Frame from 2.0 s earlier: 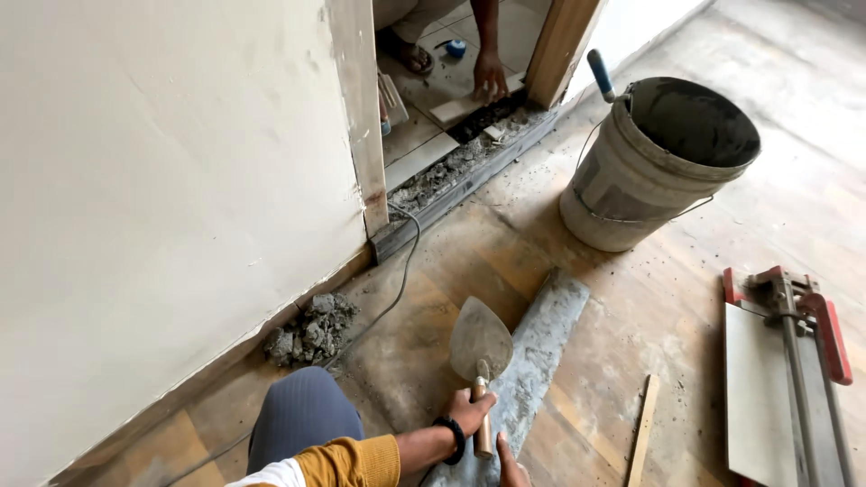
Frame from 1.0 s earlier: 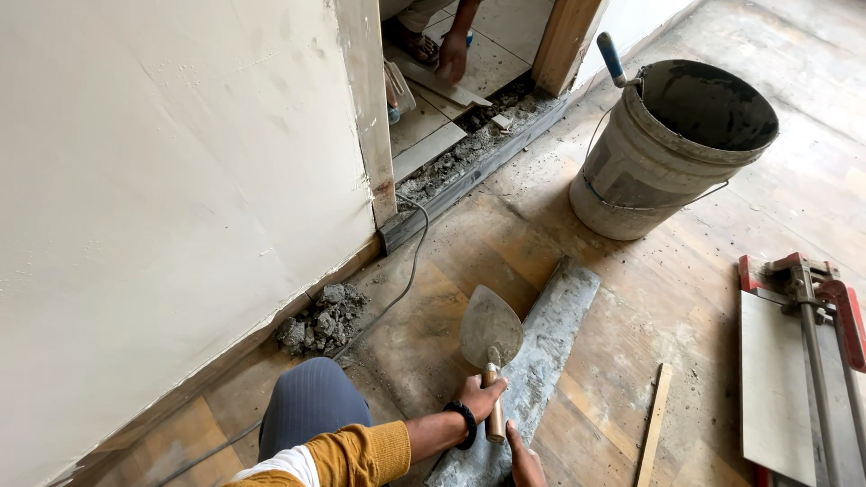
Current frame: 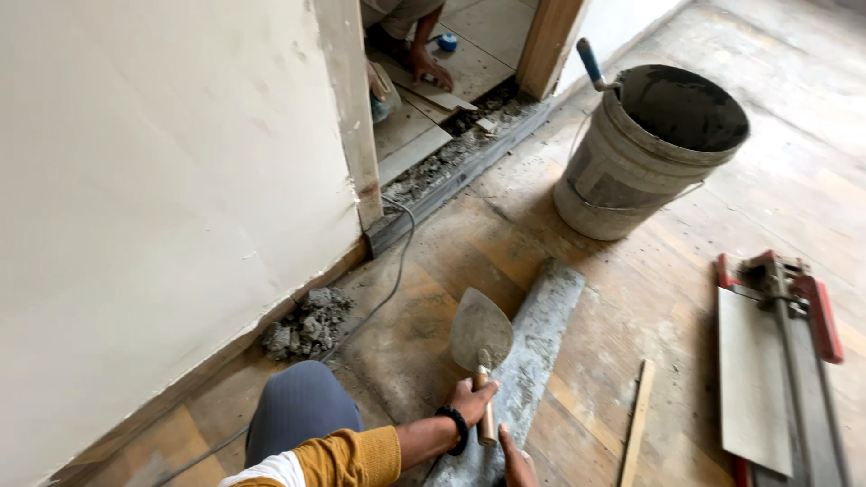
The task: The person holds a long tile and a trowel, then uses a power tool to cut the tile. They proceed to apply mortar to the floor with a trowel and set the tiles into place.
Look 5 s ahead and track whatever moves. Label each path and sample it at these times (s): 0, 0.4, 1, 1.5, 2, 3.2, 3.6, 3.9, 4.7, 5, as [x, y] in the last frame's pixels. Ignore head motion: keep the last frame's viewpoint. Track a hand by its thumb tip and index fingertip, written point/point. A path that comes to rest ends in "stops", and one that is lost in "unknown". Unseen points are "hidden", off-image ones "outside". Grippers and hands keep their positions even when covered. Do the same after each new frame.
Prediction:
left hand: [499, 385]/[493, 394] [502, 388]/[496, 399] [503, 392]/[495, 402] stops
right hand: [506, 429]/[502, 442] [509, 434]/[503, 446] [507, 442]/[507, 442] [507, 436]/[510, 448] [505, 447]/[502, 445] [501, 461]/[500, 445] [504, 463]/[503, 444] [498, 457]/[500, 440] [504, 442]/[497, 460] [506, 440]/[491, 457]

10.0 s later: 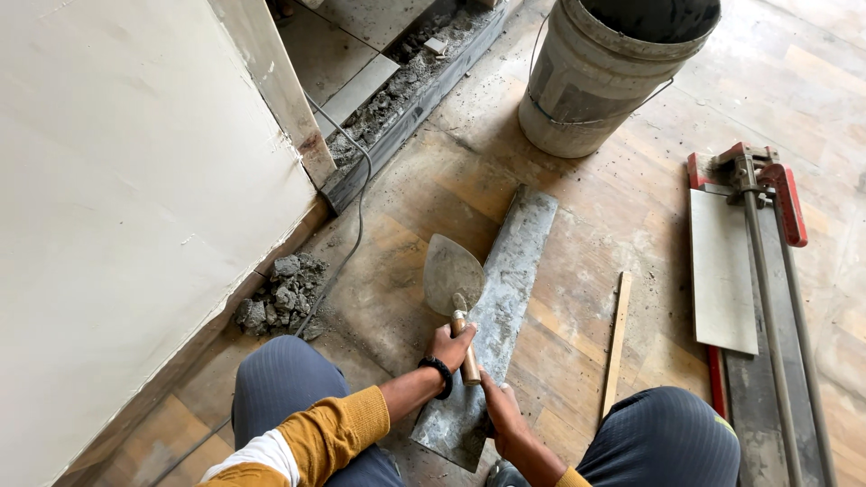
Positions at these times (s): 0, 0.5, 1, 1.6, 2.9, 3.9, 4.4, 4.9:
right hand: [481, 368]/[473, 390] [482, 370]/[484, 393] stops

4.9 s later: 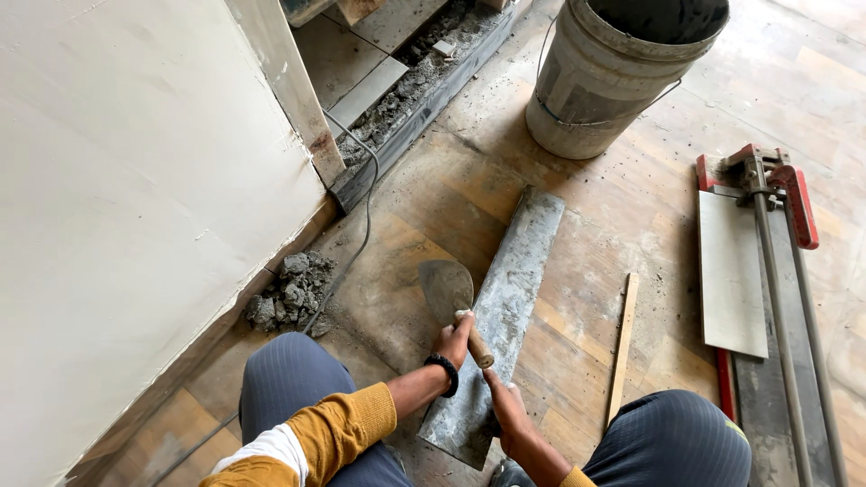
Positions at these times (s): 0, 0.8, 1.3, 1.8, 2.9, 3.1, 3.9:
wooden-handled trowel: [456, 308] [458, 308] [457, 306] [457, 308] [427, 285] [416, 318] [413, 354]
left hand: [470, 313]/[471, 331] [470, 312]/[471, 330] [470, 311]/[471, 328] [470, 313]/[472, 332] [432, 310]/[421, 318] [407, 340]/[394, 338] [442, 331]/[460, 351]
right hand: [489, 369]/[491, 389] [489, 368]/[493, 390] [489, 369]/[494, 387] [490, 371]/[499, 387] [511, 368]/[507, 384] [509, 367]/[505, 383] [522, 357]/[502, 365]

